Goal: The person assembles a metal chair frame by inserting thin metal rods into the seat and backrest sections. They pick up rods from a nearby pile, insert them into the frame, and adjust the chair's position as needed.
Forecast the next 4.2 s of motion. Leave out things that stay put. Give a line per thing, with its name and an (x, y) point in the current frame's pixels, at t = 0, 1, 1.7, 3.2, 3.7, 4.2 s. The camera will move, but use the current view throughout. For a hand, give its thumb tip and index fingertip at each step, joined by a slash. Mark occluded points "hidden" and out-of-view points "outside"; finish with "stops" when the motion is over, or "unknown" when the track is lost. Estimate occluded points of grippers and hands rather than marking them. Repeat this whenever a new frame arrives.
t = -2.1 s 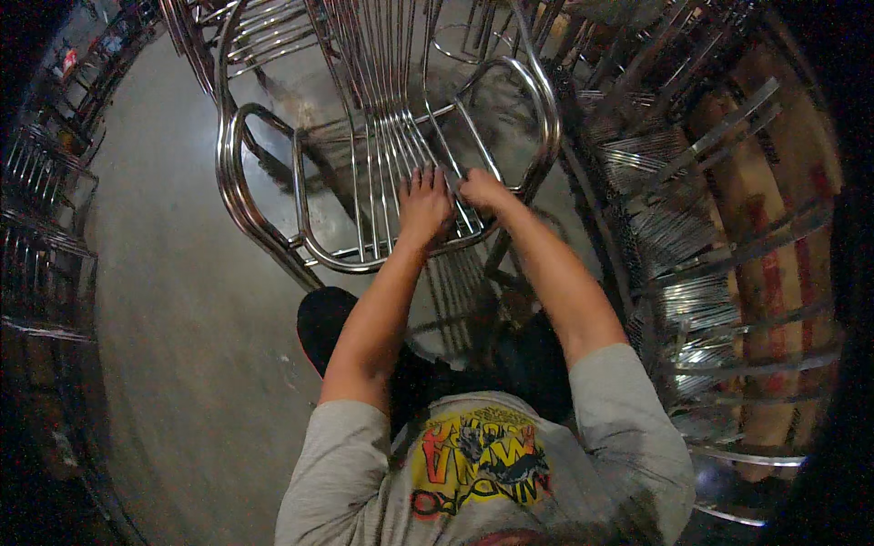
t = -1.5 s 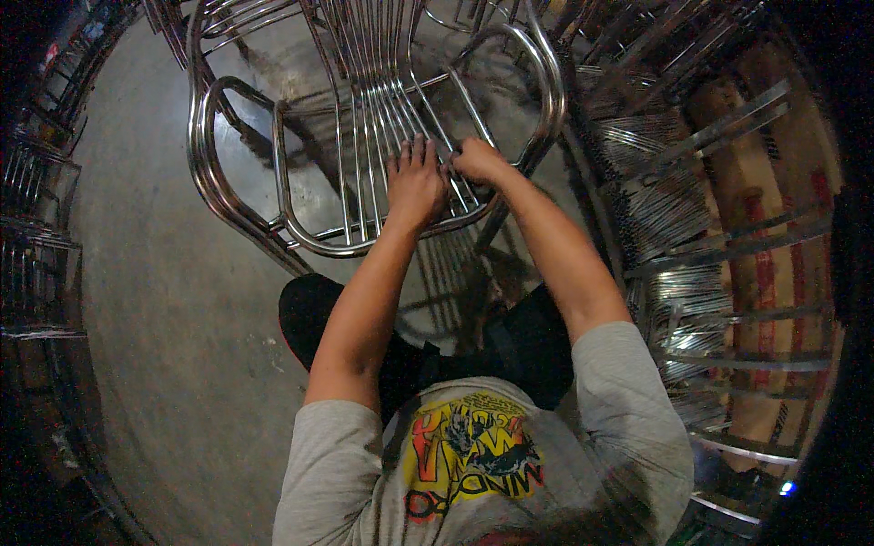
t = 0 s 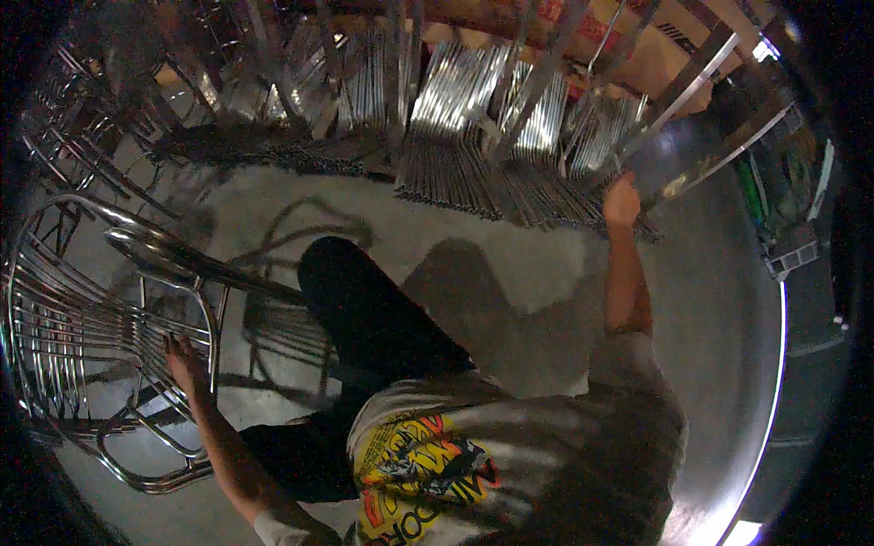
thin bent metal rod: (619, 161) (128, 406) (147, 401) (148, 386) (145, 384) (144, 373)
left hand: (181, 339)/(169, 336) (107, 390)/(114, 386) (150, 379)/(160, 380) (174, 397)/(185, 395) (173, 392)/(182, 394) (169, 383)/(176, 387)
right hand: (613, 185)/(626, 174) (224, 222)/(206, 183) (199, 425)/(205, 425) (208, 404)/(190, 390) (216, 409)/(192, 395) (218, 410)/(194, 395)

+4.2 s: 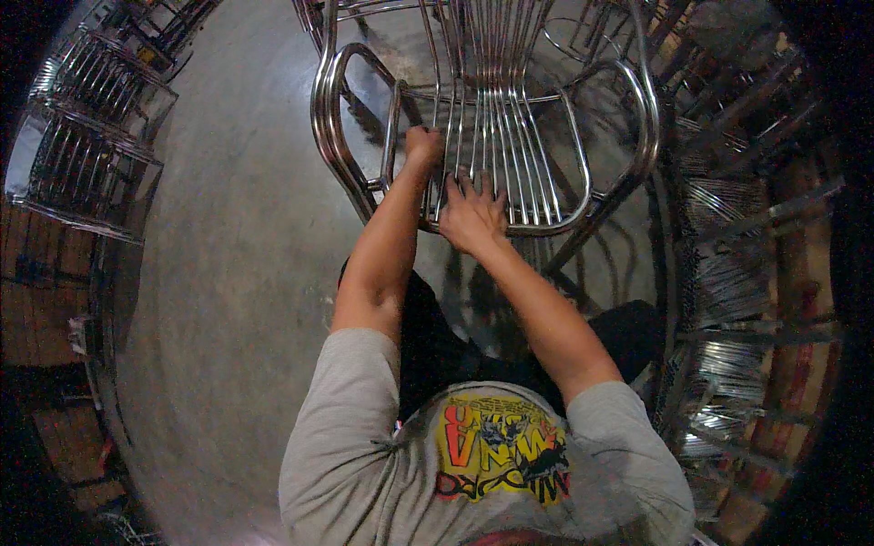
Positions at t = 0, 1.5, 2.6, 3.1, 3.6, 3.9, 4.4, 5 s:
thin bent metal rod: hidden hidden outside outside (767, 271) (653, 131) (557, 97) (551, 90)
left hand: (437, 130)/(430, 137) (416, 108)/(409, 105) (400, 65)/(396, 52) (638, 145)/(645, 121) (695, 286)/(689, 297) (595, 123)/(588, 121) (542, 143)/(534, 116) (541, 169)/(531, 140)
right hand: (449, 210)/(454, 176) (681, 454)/(682, 447) outside unknown

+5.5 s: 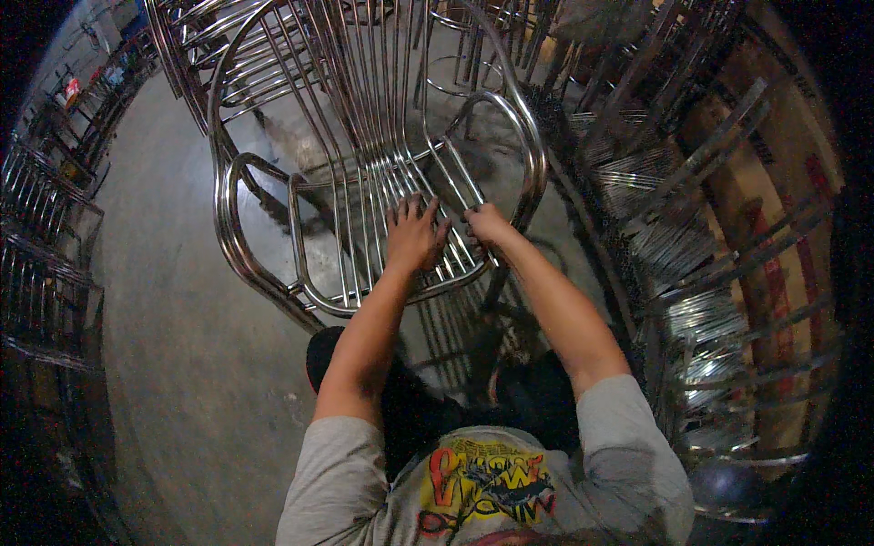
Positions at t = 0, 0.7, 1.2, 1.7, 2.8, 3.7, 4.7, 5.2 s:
left hand: (448, 223)/(433, 197) (447, 223)/(433, 198) (447, 221)/(433, 196) (447, 222)/(433, 197) (372, 197)/(374, 177) (325, 207)/(314, 192) (328, 218)/(321, 205) (335, 222)/(330, 210)
right hand: (462, 212)/(464, 220) (452, 210)/(462, 208) (450, 204)/(460, 202) (463, 214)/(468, 211) (673, 507)/(672, 510) (653, 496)/(652, 495) (659, 483)/(666, 484) (659, 485)/(661, 488)

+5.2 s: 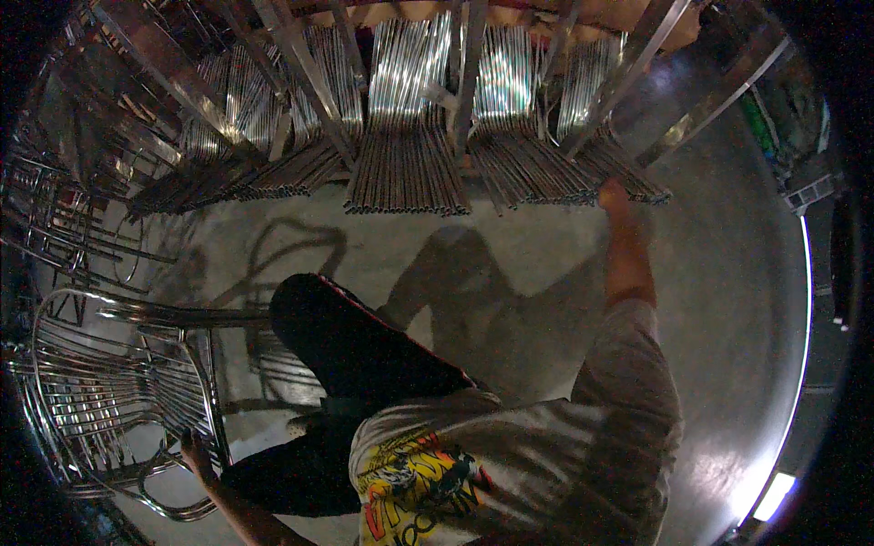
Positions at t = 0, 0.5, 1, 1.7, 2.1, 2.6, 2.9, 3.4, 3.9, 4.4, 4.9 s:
chrome armchair frame: (134, 389) (134, 389) (134, 389) (134, 389) (134, 389) (134, 389) (134, 389) (134, 389) (154, 379) (153, 382) (150, 386)
thin bent metal rod: hidden (644, 127) (670, 82) (625, 253) (114, 439) (175, 455) (154, 481) (147, 488) (157, 467) (165, 451) (162, 441)
left hand: (192, 429)/(187, 425) (195, 431)/(189, 428) (199, 434)/(194, 428) (209, 419)/(208, 405) (89, 396)/(87, 353) (143, 441)/(145, 437) (123, 469)/(123, 457) (131, 472)/(126, 460) (167, 504)/(173, 496) stops
right hand: (602, 179)/(610, 176) (645, 107)/(651, 111) (675, 59)/(687, 64) unknown

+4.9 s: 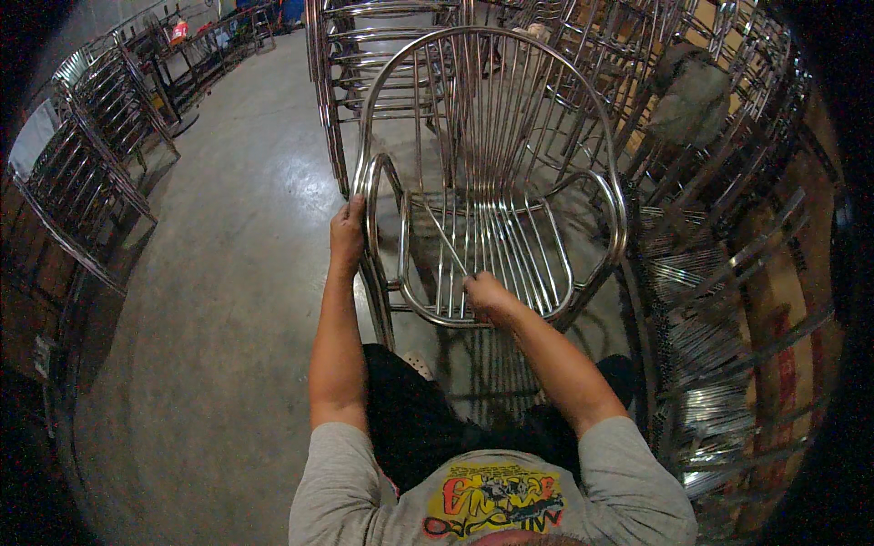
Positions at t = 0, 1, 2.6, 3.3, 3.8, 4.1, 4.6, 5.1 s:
left hand: (358, 194)/(372, 208) (414, 226)/(408, 220) (418, 243)/(415, 252) (421, 255)/(416, 256) (430, 253)/(422, 242) (444, 246)/(431, 229) (445, 250)/(432, 232) (426, 240)/(422, 240)
right hand: (462, 279)/(466, 290) (412, 269)/(417, 276) (436, 313)/(421, 315) (438, 310)/(424, 313) (583, 292)/(579, 277) (640, 195)/(648, 183) (636, 227)/(650, 222) (613, 206)/(630, 191)

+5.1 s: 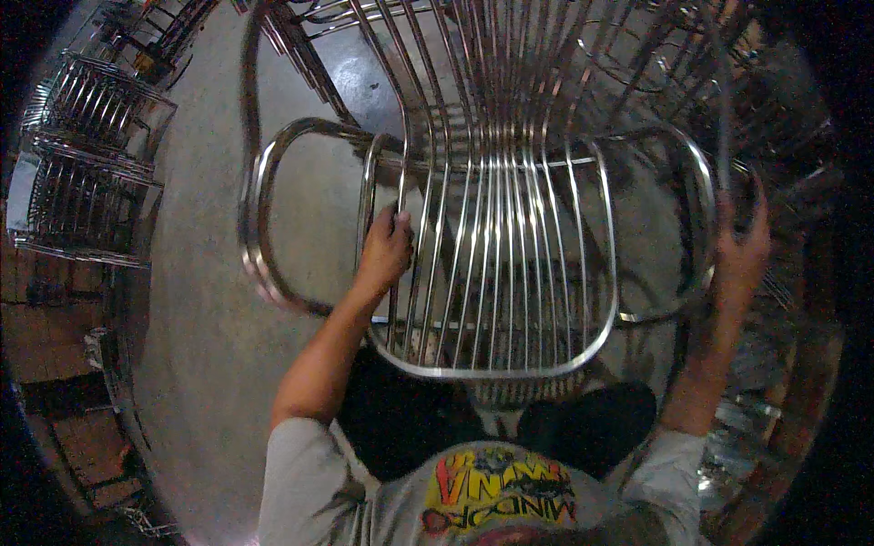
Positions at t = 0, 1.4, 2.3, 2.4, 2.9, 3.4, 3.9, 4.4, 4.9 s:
chrome armchair frame: (489, 171) (497, 167) (497, 167) (497, 167) (497, 167) (497, 167) (493, 176) (485, 195) (491, 188)
thin bent metal rod: (406, 136) (409, 131) (409, 64) (398, 56) outside (484, 112) (385, 205) (415, 178) (395, 186)
left hand: (406, 216)/(406, 209) (413, 225)/(406, 216) (413, 217)/(405, 199) (400, 214)/(389, 192) (274, 280)/(221, 252) (254, 263)/(196, 250) (305, 234)/(255, 208) (302, 238)/(253, 211) (405, 266)/(387, 259)
right hand: (709, 212)/(737, 188) (427, 341)/(415, 315) (430, 348)/(418, 315) (430, 349)/(419, 316) unknown

